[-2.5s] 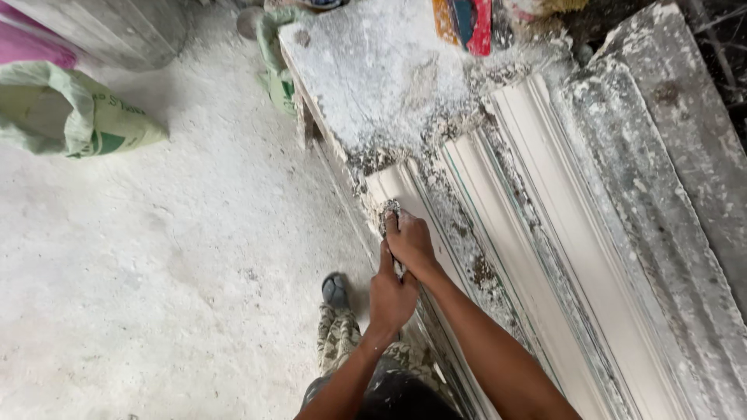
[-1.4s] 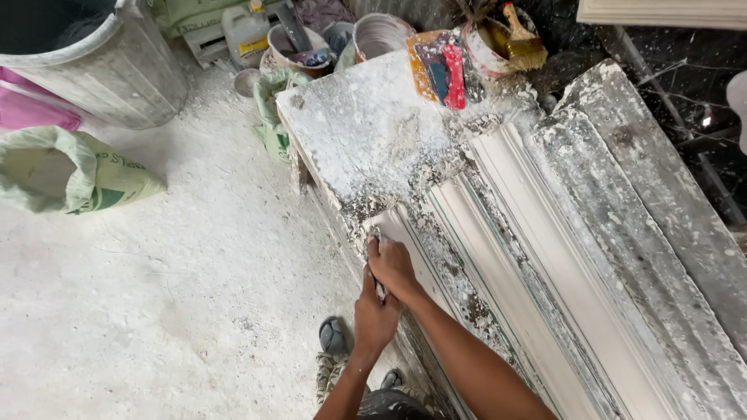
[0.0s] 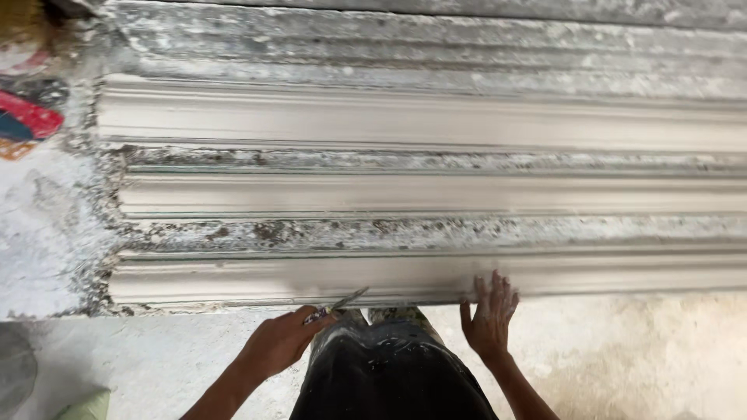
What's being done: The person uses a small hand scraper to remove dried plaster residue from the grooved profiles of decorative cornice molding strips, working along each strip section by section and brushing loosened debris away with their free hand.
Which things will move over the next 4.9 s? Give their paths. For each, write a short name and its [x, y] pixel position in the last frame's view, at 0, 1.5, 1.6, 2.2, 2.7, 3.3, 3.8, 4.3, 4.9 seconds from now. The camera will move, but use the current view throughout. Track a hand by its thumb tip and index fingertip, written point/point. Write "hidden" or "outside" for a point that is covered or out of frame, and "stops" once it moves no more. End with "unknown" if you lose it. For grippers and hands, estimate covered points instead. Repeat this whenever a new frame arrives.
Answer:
small metal hand scraper: [331, 308] [370, 283] [371, 289] [363, 287] [402, 294] [449, 296] [491, 294] [549, 291] [431, 284]
left hand: [311, 336]/[332, 316] [351, 306]/[359, 299] [353, 309]/[360, 300] [353, 306]/[364, 297] [381, 313]/[389, 304] [432, 315]/[443, 304] [478, 314]/[484, 304] [541, 308]/[544, 300] [418, 306]/[427, 298]
right hand: [463, 300]/[479, 275] [526, 296]/[549, 280] [528, 296]/[549, 280] [535, 296]/[552, 281] [539, 299]/[551, 282] [542, 304]/[552, 284] [540, 311]/[547, 287] [625, 312]/[647, 294] [652, 304]/[669, 279]

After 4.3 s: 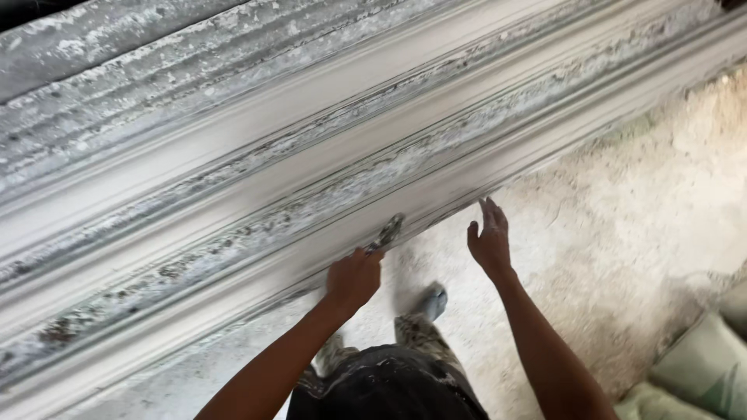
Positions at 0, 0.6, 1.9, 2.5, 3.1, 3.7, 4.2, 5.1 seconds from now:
small metal hand scraper: [378, 244] [275, 293] [422, 226] [544, 159] [525, 170] [541, 165] [555, 153] [508, 176]
left hand: [375, 264]/[380, 254] [267, 321]/[277, 308] [417, 251]/[420, 236] [545, 179]/[541, 173] [522, 190]/[519, 183] [537, 182]/[537, 174] [551, 171]/[550, 165] [510, 196]/[512, 186]
right hand: [473, 224]/[482, 198] [501, 203]/[503, 173] [511, 198]/[513, 172] [596, 181]/[597, 161] [582, 170]/[588, 151] [565, 170]/[581, 152] [585, 161]/[608, 140] [628, 113]/[645, 88]

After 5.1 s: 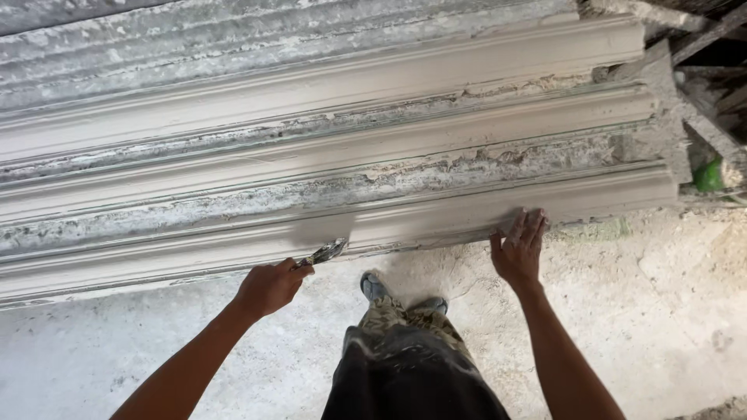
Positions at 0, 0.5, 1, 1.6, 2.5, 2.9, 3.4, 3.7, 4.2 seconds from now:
small metal hand scraper: [314, 258] [354, 258] [401, 253] [382, 255] [395, 243] [416, 245] [444, 246] [451, 245] [454, 240]
left hand: [304, 279]/[315, 269] [342, 280]/[354, 268] [379, 278]/[394, 262] [366, 279]/[382, 264] [386, 266]/[395, 255] [404, 266]/[413, 258] [435, 264]/[443, 256] [436, 264]/[442, 257] [453, 261]/[461, 255]
right hand: [492, 231]/[526, 209] [505, 236]/[530, 211] [515, 231]/[535, 210] [520, 236]/[535, 210] [515, 235]/[526, 212] [531, 230]/[546, 197] [542, 232]/[546, 203] [546, 231]/[544, 203] [577, 223]/[589, 195]

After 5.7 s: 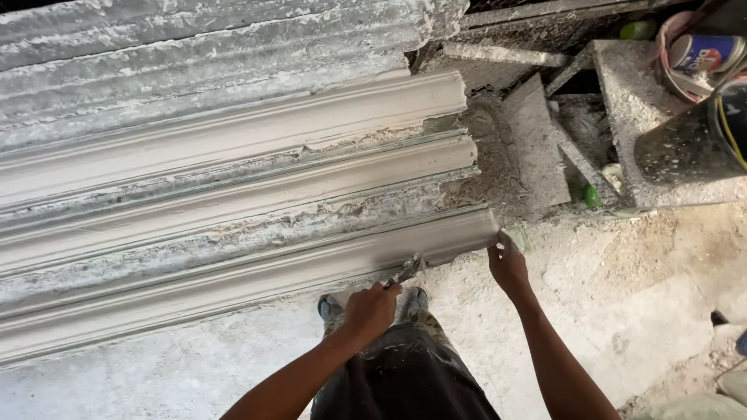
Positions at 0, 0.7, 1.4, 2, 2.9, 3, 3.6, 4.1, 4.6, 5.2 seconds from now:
small metal hand scraper: [399, 276] [410, 268] [412, 269] [451, 264] [493, 254] [487, 260] [265, 335] outside outside outside
left hand: [387, 297]/[392, 286] [396, 290]/[402, 281] [402, 288]/[409, 279] [439, 285]/[446, 274] [485, 274]/[489, 271] [479, 282]/[487, 272] [277, 348]/[253, 339] outside outside outside
right hand: [490, 242]/[499, 230] [493, 247]/[493, 229] [494, 251]/[490, 232] [497, 254]/[490, 234] [525, 250]/[522, 239] [527, 241]/[530, 243] [380, 215]/[384, 215] [126, 326]/[128, 315] outside/[10, 360] outside

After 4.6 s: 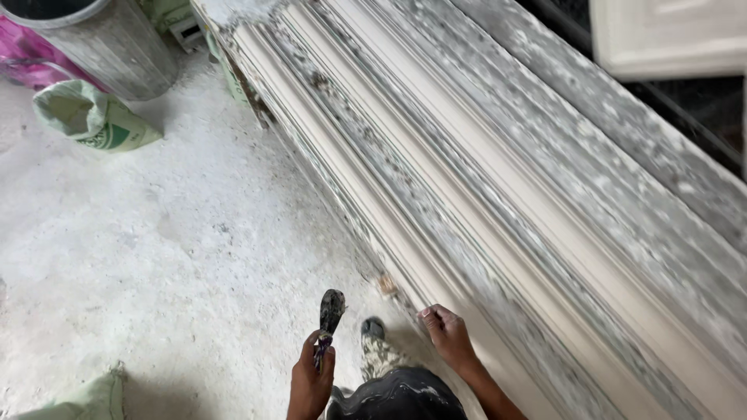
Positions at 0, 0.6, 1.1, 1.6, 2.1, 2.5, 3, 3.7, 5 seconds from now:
small metal hand scraper: [327, 328] [278, 191] [309, 107] [366, 65] [396, 51] [358, 19] [370, 28] [363, 15] [412, 70]
left hand: [330, 348]/[320, 332] [274, 205]/[271, 192] [308, 112]/[309, 111] [340, 36]/[346, 13] [384, 51]/[387, 50] [345, 17]/[350, 13] [363, 29]/[368, 39] outside/[366, 9] [401, 57]/[410, 65]
right hand: [425, 311]/[420, 318] [340, 191]/[337, 195] [295, 127]/[325, 104] [364, 73]/[375, 68] [397, 55]/[401, 52] [360, 25]/[365, 27] [355, 63]/[362, 44] [417, 163]/[439, 160] [435, 174]/[457, 174]

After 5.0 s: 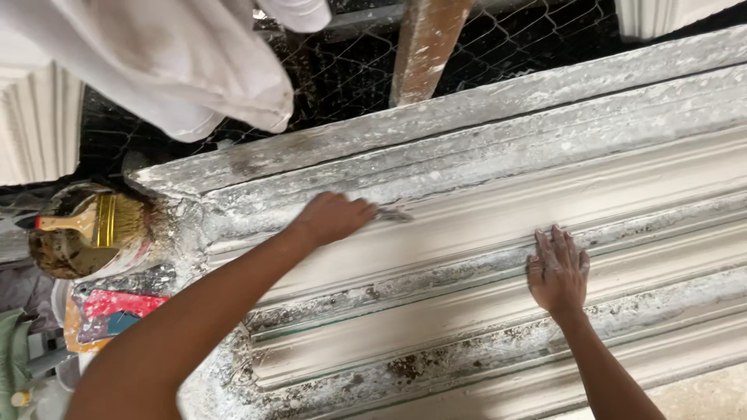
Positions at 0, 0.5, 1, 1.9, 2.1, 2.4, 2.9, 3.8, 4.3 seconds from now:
small metal hand scraper: [379, 213] [488, 190] [500, 182] [632, 155] [573, 168] [699, 141] [661, 144] outside outside
left hand: [355, 219]/[367, 210] [470, 192]/[475, 188] [480, 188]/[493, 178] [611, 156]/[616, 151] [550, 168]/[579, 157] [673, 142]/[688, 133] [640, 147]/[651, 139] [746, 125]/outside outside
right hand: [534, 254]/[541, 228] [519, 255]/[531, 229] [656, 212]/[674, 188] [651, 218]/[666, 192] [716, 220]/[731, 191] outside outside outside outside

